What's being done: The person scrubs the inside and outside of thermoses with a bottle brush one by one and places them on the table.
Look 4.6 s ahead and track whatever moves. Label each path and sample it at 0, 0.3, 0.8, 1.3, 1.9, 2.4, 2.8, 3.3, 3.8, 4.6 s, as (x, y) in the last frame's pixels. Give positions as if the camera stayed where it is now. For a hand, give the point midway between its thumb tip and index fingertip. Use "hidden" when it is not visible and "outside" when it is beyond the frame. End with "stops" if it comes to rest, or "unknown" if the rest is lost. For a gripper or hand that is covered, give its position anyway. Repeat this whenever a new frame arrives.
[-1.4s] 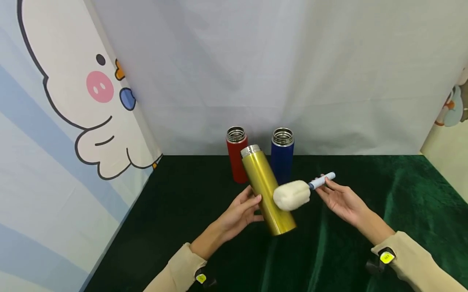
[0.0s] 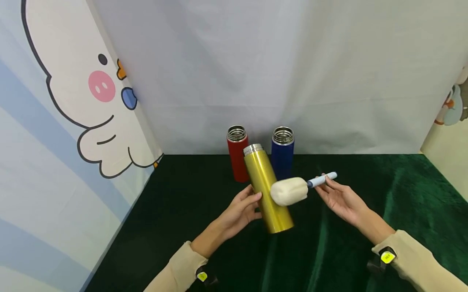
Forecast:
gold thermos: (267, 189) (262, 186) (275, 196) (265, 183) (273, 196) (263, 187) (263, 186) (268, 192) (261, 182) (267, 193)
sponge bottle brush with light blue handle: (307, 185) (314, 206) (304, 158) (314, 198) (306, 170) (307, 184) (311, 195) (303, 154) (315, 197) (301, 162)
right hand: (317, 174) (319, 181) (320, 157) (322, 178) (319, 163) (320, 174) (318, 175) (317, 156) (319, 178) (312, 160)

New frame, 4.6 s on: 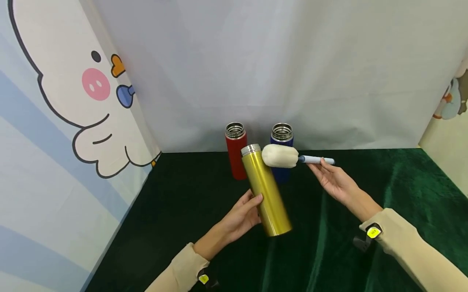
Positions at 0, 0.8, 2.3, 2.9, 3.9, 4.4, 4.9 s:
sponge bottle brush with light blue handle: (300, 159) (305, 175) (294, 156) (308, 197) (300, 180) (306, 187) (300, 175)
right hand: (311, 157) (314, 162) (309, 155) (315, 176) (312, 169) (311, 169) (308, 171)

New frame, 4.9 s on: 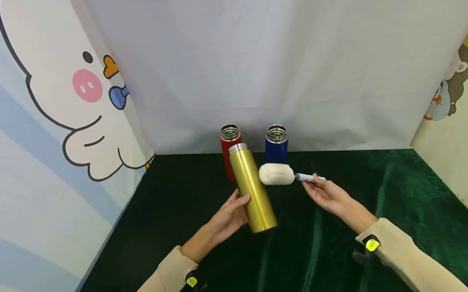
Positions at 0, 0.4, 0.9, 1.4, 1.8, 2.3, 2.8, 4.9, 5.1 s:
gold thermos: (253, 188) (246, 184) (246, 185) (242, 189) (238, 187) (206, 172) (195, 156) (192, 158) (192, 158)
red thermos: (226, 151) (226, 151) (226, 151) (226, 151) (226, 151) (226, 151) (226, 151) (249, 184) (264, 194)
sponge bottle brush with light blue handle: (295, 176) (311, 190) (302, 197) (302, 198) (302, 207) (314, 199) (320, 192) hidden (319, 154)
left hand: (247, 187) (239, 185) (241, 183) (238, 187) (235, 185) (207, 174) (196, 160) (246, 179) (257, 186)
right hand: (303, 172) (319, 176) (307, 169) (310, 173) (310, 182) (323, 183) (330, 179) unknown

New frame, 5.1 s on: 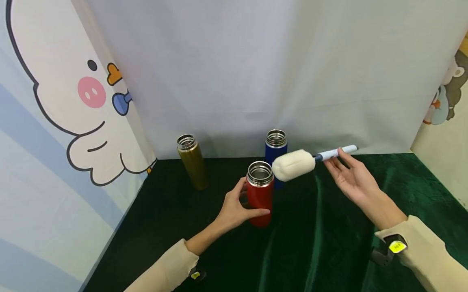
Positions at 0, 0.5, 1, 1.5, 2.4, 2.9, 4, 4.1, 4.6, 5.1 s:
red thermos: (260, 195) (261, 203) (260, 204) (260, 206) (255, 196) (255, 196) (254, 200) (254, 200) (257, 198) (258, 198)
sponge bottle brush with light blue handle: (318, 157) (306, 133) (267, 132) (252, 165) (289, 160) (311, 152) (280, 190) (278, 189) (307, 169) (322, 162)
left hand: (257, 190) (259, 197) (258, 197) (257, 196) (249, 199) (247, 200) stops
right hand: (332, 150) (318, 109) (260, 118) (245, 160) (291, 146) (316, 138) (279, 183) (274, 187) (314, 154) (329, 149)

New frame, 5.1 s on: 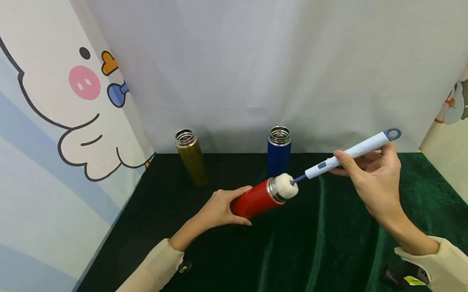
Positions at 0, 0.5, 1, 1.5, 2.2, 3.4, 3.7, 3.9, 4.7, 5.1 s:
sponge bottle brush with light blue handle: (330, 164) (301, 182) (308, 171) (343, 160) (328, 165) (287, 191) (302, 172) (313, 167) (327, 151) (311, 162)
right hand: (338, 151) (303, 174) (310, 158) (347, 146) (329, 154) (283, 186) (303, 160) (321, 150) (328, 136) (316, 150)

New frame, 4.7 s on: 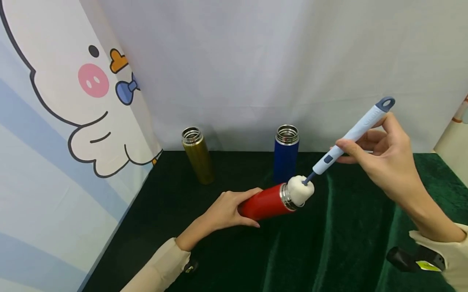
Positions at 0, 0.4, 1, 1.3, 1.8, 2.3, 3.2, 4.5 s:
red thermos: (270, 202) (266, 198) (264, 198) (263, 197) (264, 195) (264, 196) (260, 192) (268, 195)
sponge bottle brush with light blue handle: (336, 152) (320, 163) (300, 174) (342, 154) (323, 155) (294, 185) hidden (380, 163)
right hand: (338, 136) (325, 151) (303, 162) (350, 138) (330, 143) (292, 179) unknown

